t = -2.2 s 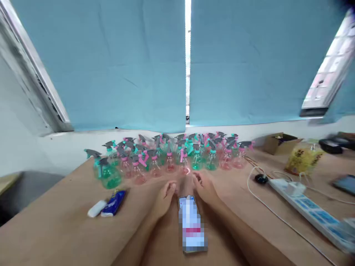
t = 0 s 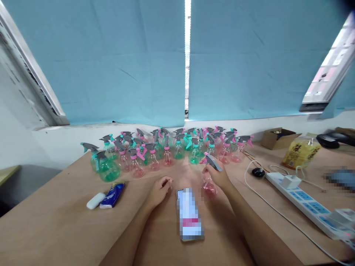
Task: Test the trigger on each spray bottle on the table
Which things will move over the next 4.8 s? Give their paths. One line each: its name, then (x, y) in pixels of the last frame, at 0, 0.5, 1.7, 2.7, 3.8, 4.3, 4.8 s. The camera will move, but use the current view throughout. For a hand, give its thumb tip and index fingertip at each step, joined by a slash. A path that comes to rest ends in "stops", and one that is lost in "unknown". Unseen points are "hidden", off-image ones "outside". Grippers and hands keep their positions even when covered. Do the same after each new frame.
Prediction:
pink spray bottle: (210, 180) (210, 180) (210, 179) (202, 183) (195, 175) (186, 168) (183, 164)
right hand: (207, 167)/(204, 164) (207, 166)/(203, 164) (208, 166)/(203, 163) (200, 174)/(196, 174) (195, 170)/(195, 163) (187, 169)/(189, 159) (188, 165)/(192, 155)

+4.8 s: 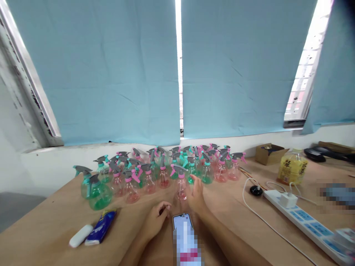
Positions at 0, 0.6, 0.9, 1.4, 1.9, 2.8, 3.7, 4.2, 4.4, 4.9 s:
pink spray bottle: (182, 185) (182, 185) (182, 185) (180, 180) (180, 174) (183, 175) stops
green spray bottle: (192, 171) (194, 174) (196, 177) (201, 185) (201, 194) (201, 197) (202, 197) (201, 196) (199, 190) (197, 177)
left hand: (170, 205)/(172, 209) (170, 206)/(172, 209) (169, 203)/(172, 206) (190, 192)/(193, 192) (189, 185)/(190, 186) (168, 197)/(169, 198) (168, 198)/(170, 200) stops
right hand: (187, 186)/(191, 175) (189, 162)/(190, 160) (194, 165)/(192, 161) (197, 173)/(195, 171) (195, 188)/(191, 180) (197, 190)/(194, 189) (196, 189)/(193, 188) (194, 185)/(190, 182) (194, 183)/(198, 168) (194, 176)/(197, 167)

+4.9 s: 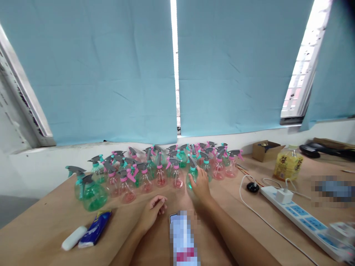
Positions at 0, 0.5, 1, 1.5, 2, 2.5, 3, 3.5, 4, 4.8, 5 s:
round green spray bottle: (206, 168) (206, 168) (207, 172) (213, 187) (194, 200) (195, 200) (187, 196) (185, 201) (185, 201) (186, 198) (200, 195)
smartphone with lit screen: (183, 239) (183, 239) (183, 239) (183, 239) (183, 239) (183, 239) (188, 252) stops
left hand: (165, 199)/(167, 202) (165, 199)/(168, 202) (166, 199)/(168, 202) (166, 200)/(168, 202) (166, 201)/(168, 203) (168, 202)/(170, 203) (175, 209)/(177, 210) (175, 214)/(179, 218) (168, 203)/(169, 208) (170, 205)/(170, 211) (170, 205)/(171, 211)
right hand: (191, 175)/(195, 166) (205, 156)/(210, 149) (205, 158)/(207, 158) (216, 160)/(219, 164) (188, 183)/(184, 175) (192, 188)/(188, 189) (184, 187)/(177, 185) (181, 191)/(173, 192) (182, 190)/(175, 191) (181, 187)/(177, 184) (197, 185)/(193, 181)

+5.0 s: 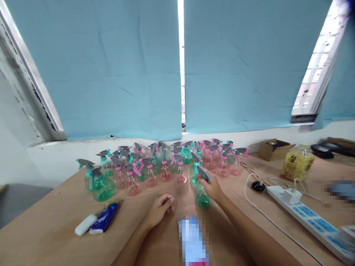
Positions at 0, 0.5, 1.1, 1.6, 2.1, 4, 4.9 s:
round green spray bottle: (203, 190) (212, 172) stops
round pink spray bottle: (223, 166) (223, 166) (223, 166) (223, 166) (222, 168) (189, 197) (222, 232)
smartphone with lit screen: (193, 242) (193, 242) (193, 242) (193, 242) (193, 242) (200, 256) (196, 256)
left hand: (174, 199)/(174, 205) (174, 198)/(174, 204) (175, 199)/(175, 204) (175, 199)/(175, 204) (175, 199)/(176, 204) (185, 213)/(184, 219) (182, 209)/(185, 221)
right hand: (200, 180)/(197, 177) (210, 165)/(215, 162) (223, 148)/(221, 144) (218, 151)/(222, 145) (225, 154)/(227, 151) (191, 187)/(189, 183) (202, 205)/(199, 212)

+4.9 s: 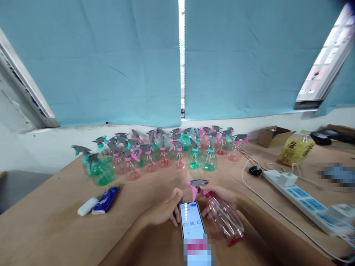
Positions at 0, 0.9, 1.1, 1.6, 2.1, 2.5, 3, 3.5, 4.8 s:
round pink spray bottle: (221, 212) (191, 180) (186, 181) (187, 181) (185, 181) (185, 181) (185, 181) (185, 181) hidden
smartphone with lit screen: (194, 233) (185, 228) stops
left hand: (181, 192)/(183, 202) (168, 179)/(171, 185) (165, 178)/(168, 184) (166, 180)/(167, 184) (167, 181)/(168, 186) (167, 182)/(169, 187) (169, 183)/(170, 188) (169, 183)/(170, 189) (152, 176)/(148, 170)
right hand: (200, 188)/(196, 195) (187, 168)/(182, 157) (182, 170)/(178, 165) (180, 171)/(179, 168) (181, 172)/(176, 170) (180, 173)/(177, 172) (180, 173)/(174, 169) (180, 173)/(178, 173) unknown

